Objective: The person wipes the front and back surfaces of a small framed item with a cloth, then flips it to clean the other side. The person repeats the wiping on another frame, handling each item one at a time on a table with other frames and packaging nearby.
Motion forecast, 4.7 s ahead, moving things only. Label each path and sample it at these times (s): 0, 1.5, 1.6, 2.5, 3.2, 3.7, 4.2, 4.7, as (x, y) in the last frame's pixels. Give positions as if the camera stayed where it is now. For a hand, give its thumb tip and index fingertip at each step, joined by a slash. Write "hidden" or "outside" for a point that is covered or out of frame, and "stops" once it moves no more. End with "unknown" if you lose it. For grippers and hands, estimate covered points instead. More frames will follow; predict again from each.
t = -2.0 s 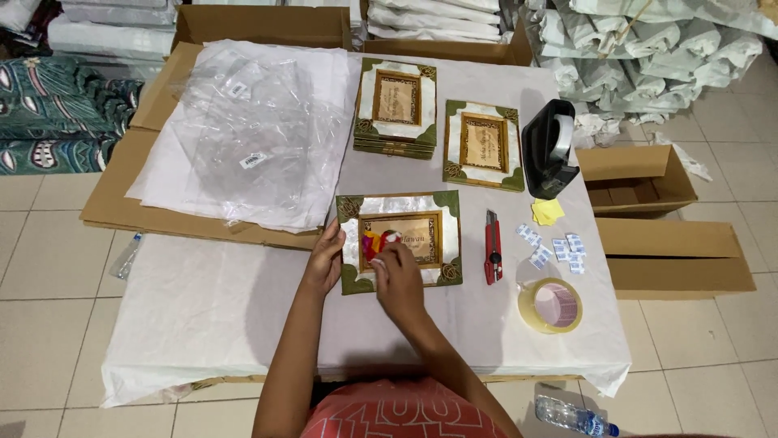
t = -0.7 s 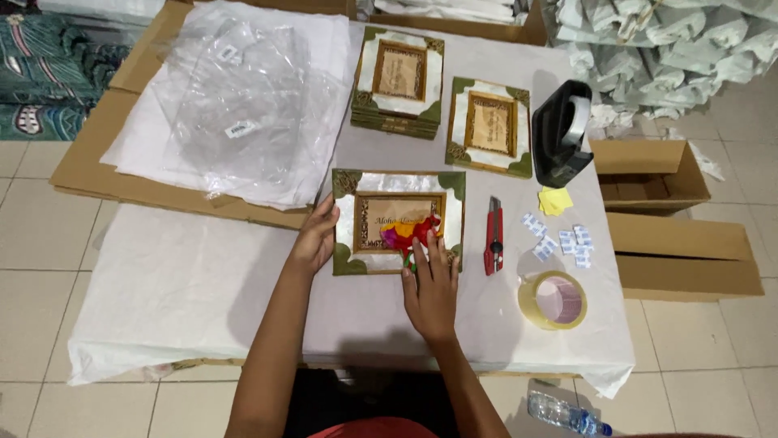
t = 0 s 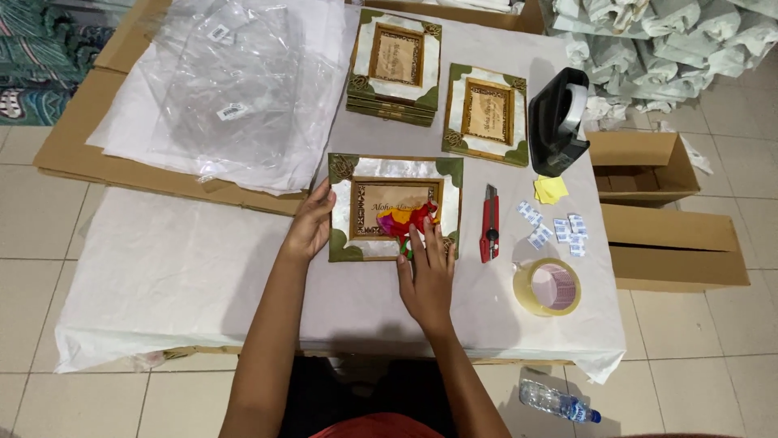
multicolored wiping cloth: (407, 221) (355, 223) (357, 225) (383, 232) (357, 228) (412, 210) (359, 208) (414, 205)
right hand: (402, 255)/(409, 225) (343, 260)/(352, 227) (351, 260)/(358, 229) (380, 261)/(384, 232) (339, 260)/(349, 225) (383, 229)/(408, 203) (330, 236)/(350, 205) (398, 223)/(416, 204)

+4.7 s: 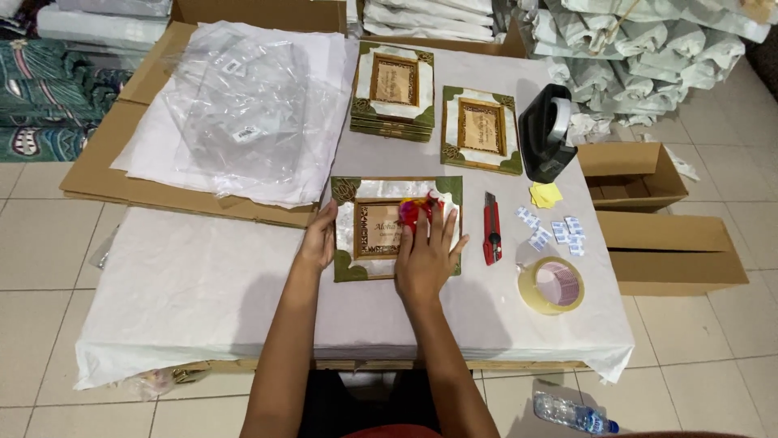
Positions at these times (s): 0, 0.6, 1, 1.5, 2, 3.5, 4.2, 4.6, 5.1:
multicolored wiping cloth: (421, 211) (384, 215) (423, 215) (368, 225) (426, 237) (380, 212) (402, 208) (386, 211) (427, 234)
right hand: (407, 227)/(422, 210) (363, 237)/(378, 218) (394, 233)/(418, 212) (347, 257)/(362, 229) (409, 262)/(424, 237) (353, 235)/(370, 217) (360, 223)/(399, 203) (362, 231)/(381, 211) (395, 256)/(424, 234)

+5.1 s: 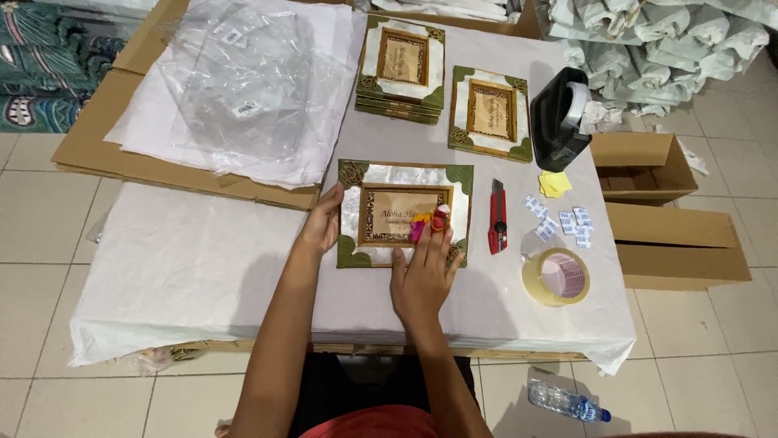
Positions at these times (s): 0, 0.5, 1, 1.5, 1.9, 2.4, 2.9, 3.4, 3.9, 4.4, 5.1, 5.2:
multicolored wiping cloth: (430, 225) (386, 225) (399, 230) (403, 232) (366, 240) (445, 245) (443, 178) (403, 171) (460, 200) (408, 250) (348, 208) (346, 226)
right hand: (397, 247)/(427, 225) (352, 253)/(380, 228) (370, 257)/(393, 231) (377, 256)/(402, 225) (351, 278)/(363, 245) (418, 273)/(443, 246) (411, 197)/(440, 171) (378, 194)/(395, 165) (431, 225)/(459, 199) (384, 278)/(404, 250) (329, 243)/(344, 207) (331, 265)/(343, 228)

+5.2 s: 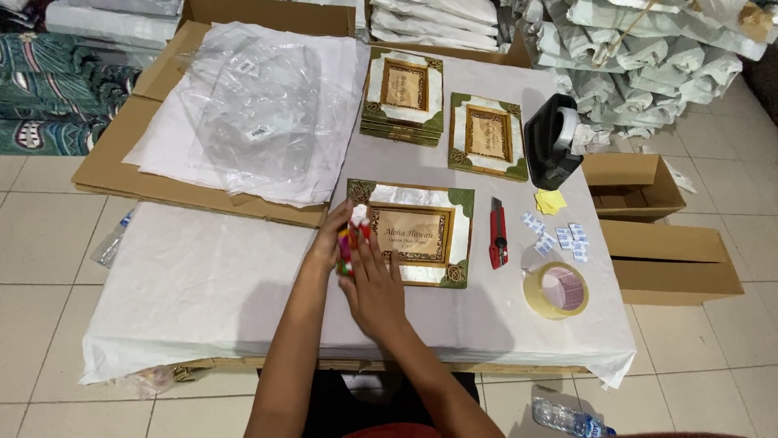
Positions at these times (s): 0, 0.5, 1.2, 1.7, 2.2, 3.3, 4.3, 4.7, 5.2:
green and white picture frame with tan backing: (408, 234) (409, 232) (404, 234) (412, 237) (439, 225) (406, 255) (411, 261) stops
multicolored wiping cloth: (353, 240) (446, 275) (459, 274) (470, 286) (466, 269) (425, 247) (442, 220) (383, 214) (365, 234)
left hand: (352, 201)/(361, 194) (356, 206)/(366, 195) (349, 202)/(352, 191) (346, 203)/(345, 204) (373, 225)/(379, 205) (351, 247)/(350, 246) (355, 248)/(354, 247) (352, 248)/(352, 246) (340, 248)/(354, 247)
right hand: (339, 278)/(349, 242) (424, 307)/(444, 278) (460, 283)/(468, 263) (471, 281)/(470, 270) (468, 296)/(472, 279) (406, 261)/(423, 235) (420, 228)/(443, 210) (359, 245)/(376, 215) (353, 262)/(349, 234)

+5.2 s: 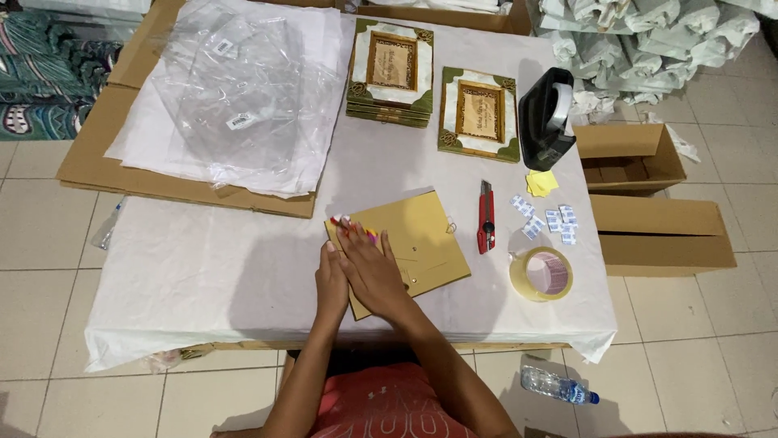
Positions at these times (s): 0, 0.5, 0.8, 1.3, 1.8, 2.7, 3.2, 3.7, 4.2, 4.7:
multicolored wiping cloth: (351, 230) (355, 240) (340, 217) (359, 262) (353, 240) (436, 231) (436, 193) (445, 234) (433, 201) (429, 217)
left hand: (327, 244)/(342, 239) (326, 239)/(340, 236) (327, 233)/(341, 231) (334, 238)/(339, 231) (333, 235)/(342, 231) (349, 240)/(327, 225) (349, 239)/(326, 220) stops
right hand: (339, 259)/(335, 230) (336, 272)/(339, 238) (325, 244)/(331, 213) (339, 297)/(341, 262) (332, 273)/(338, 238) (417, 250)/(430, 226) (413, 211)/(430, 189) (425, 262)/(438, 234) (411, 225)/(425, 198) (409, 247)/(420, 218)

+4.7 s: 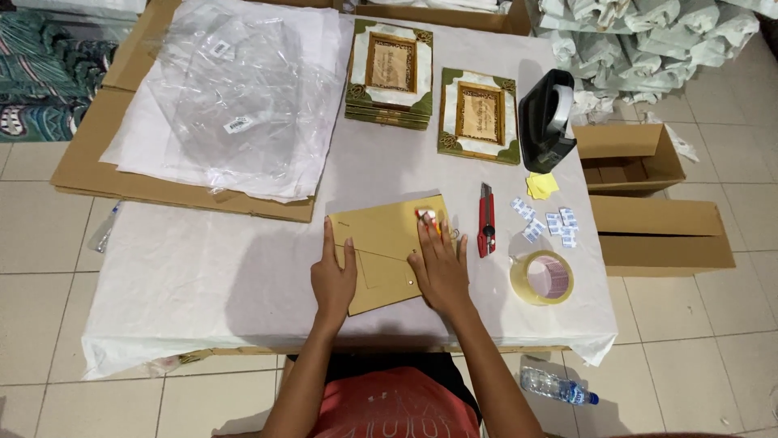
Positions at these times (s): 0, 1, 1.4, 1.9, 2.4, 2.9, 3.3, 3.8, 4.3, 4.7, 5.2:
multicolored wiping cloth: (430, 221) (425, 199) (434, 223) (440, 229) (434, 198) (422, 237) (387, 204) (378, 238) (357, 213) (354, 243) (333, 223)
right hand: (410, 252)/(420, 222) (401, 223)/(413, 196) (413, 254)/(425, 223) (420, 259)/(431, 231) (410, 226)/(425, 199) (400, 270)/(412, 239) (360, 236)/(375, 205) (355, 276)/(365, 241) (335, 247)/(346, 213) (337, 284)/(345, 243) (319, 254)/(326, 218)

